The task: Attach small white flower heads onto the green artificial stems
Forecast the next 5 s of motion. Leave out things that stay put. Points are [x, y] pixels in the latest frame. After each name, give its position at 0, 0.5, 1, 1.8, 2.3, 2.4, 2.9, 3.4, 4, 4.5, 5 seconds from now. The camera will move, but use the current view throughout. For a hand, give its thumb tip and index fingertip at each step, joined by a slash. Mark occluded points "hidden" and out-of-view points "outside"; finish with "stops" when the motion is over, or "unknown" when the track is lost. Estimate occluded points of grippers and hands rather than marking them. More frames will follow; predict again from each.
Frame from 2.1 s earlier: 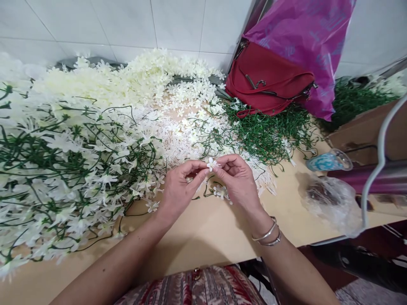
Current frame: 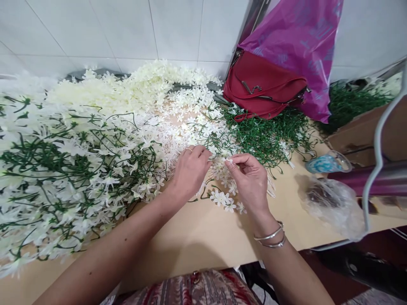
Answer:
small white flower head: [228, 161] [227, 162] [223, 166] [229, 165] [222, 169] [221, 170] [209, 186] [226, 170] [231, 168] [226, 168] [222, 170]
thin green forked stem: hidden hidden hidden hidden hidden hidden [195, 209] [195, 209] [204, 215] [205, 219] [202, 217]
white flower sprig: hidden hidden hidden [190, 177] [179, 158] [184, 162] [179, 157] hidden hidden hidden hidden
left hand: [208, 161]/[209, 159] [201, 147]/[200, 140] [191, 161]/[190, 160] [186, 177]/[192, 177] [182, 163]/[182, 163] [184, 163]/[184, 167] [179, 158]/[184, 161] [154, 160]/[149, 117] [204, 210]/[202, 211] [208, 216]/[209, 215] [206, 201]/[210, 199]
right hand: [226, 161]/[231, 163] [224, 162]/[230, 163] [219, 168]/[225, 170] [225, 166]/[231, 165] [219, 170]/[225, 170] [218, 171]/[223, 172] [205, 188]/[210, 186] [224, 171]/[229, 171] [227, 169]/[231, 169] [223, 169]/[228, 169] [220, 171]/[224, 170]

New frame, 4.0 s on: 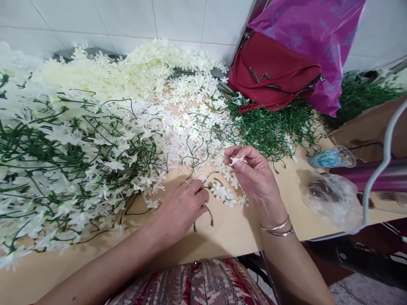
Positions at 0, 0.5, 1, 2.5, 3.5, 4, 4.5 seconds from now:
small white flower head: [237, 161] [232, 161] [228, 163] [201, 177] hidden hidden hidden
thin green forked stem: [207, 208] [207, 212] [206, 211] [193, 191] [195, 201] [198, 199] [201, 197]
small white flower head: hidden hidden hidden hidden [205, 169] [211, 166] [220, 157]
left hand: [206, 203]/[204, 204] [210, 209]/[211, 208] [210, 194]/[213, 192] [197, 176]/[196, 179] [203, 193]/[207, 195] [208, 213]/[203, 213] [210, 201]/[215, 200]
right hand: [234, 162]/[238, 162] [230, 162]/[234, 163] [225, 164]/[230, 163] [199, 177]/[202, 177] [208, 170]/[208, 168] [213, 167]/[217, 169] [223, 157]/[224, 154]

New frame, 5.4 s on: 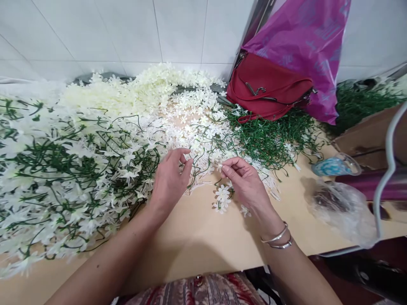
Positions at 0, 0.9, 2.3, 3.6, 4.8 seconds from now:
left hand: [189, 159]/[190, 154] [210, 164]/[208, 167] [198, 165]/[210, 160] [213, 172]/[212, 168] [215, 171]/[213, 172]
right hand: [222, 166]/[224, 166] [217, 167]/[221, 169] [221, 164]/[223, 165] [216, 172]/[219, 176] [215, 170]/[219, 171]

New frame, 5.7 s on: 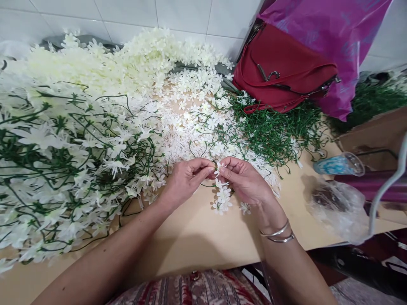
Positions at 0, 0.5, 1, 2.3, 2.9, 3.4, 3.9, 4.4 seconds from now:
thin green forked stem: hidden hidden [196, 183] [159, 179] [188, 194] [187, 192] [190, 198] [192, 201]
small white flower head: hidden hidden hidden hidden [237, 153] [227, 161] [210, 165] [209, 169]
right hand: [217, 168]/[222, 171] [223, 168]/[223, 164] [211, 179]/[215, 178] [202, 172]/[199, 171] [240, 156]/[238, 154] [230, 161]/[230, 159] [214, 171]/[214, 173] [214, 173]/[215, 174]

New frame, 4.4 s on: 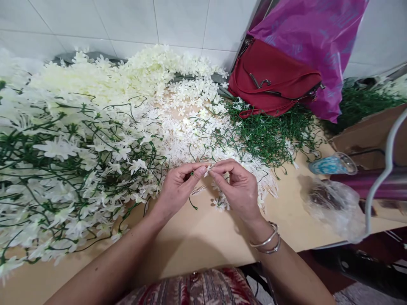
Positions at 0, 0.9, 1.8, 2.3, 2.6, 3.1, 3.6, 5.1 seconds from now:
thin green forked stem: [191, 201] [201, 183] [205, 178] [203, 183] [203, 183] [203, 183] [203, 184] [180, 211]
small white flower head: [207, 169] [220, 168] [215, 172] [209, 172] [209, 172] [210, 172] [208, 172] [203, 221]
left hand: [206, 169]/[213, 168] [192, 165]/[200, 164] [208, 174]/[207, 173] [206, 172]/[205, 176] [206, 171]/[204, 175] [206, 170]/[205, 175] [207, 171]/[205, 175] [209, 185]/[207, 181]
right hand: [212, 173]/[212, 174] [221, 166]/[226, 169] [215, 172]/[227, 172] [210, 172]/[221, 172] [208, 172]/[221, 173] [209, 171]/[221, 172] [206, 172]/[219, 174] [211, 179]/[210, 180]

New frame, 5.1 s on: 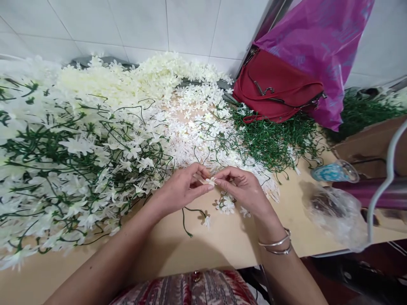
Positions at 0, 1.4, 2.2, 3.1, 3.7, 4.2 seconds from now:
thin green forked stem: [184, 209] [184, 209] [184, 209] [204, 214] [194, 206] [192, 209]
small white flower head: [207, 221] [207, 221] [207, 221] [211, 212] [213, 207] [208, 211]
small white flower head: [211, 181] [211, 170] [223, 166] [221, 171] [206, 189] [202, 189]
left hand: [213, 186]/[211, 182] [208, 173]/[212, 169] [199, 168]/[202, 164] [207, 208]/[209, 209] [200, 190]/[201, 189] [200, 190]/[200, 194]
right hand: [215, 180]/[214, 181] [209, 174]/[213, 171] [223, 165]/[225, 167] [221, 170]/[222, 171] [206, 187]/[209, 190] [202, 189]/[207, 191]

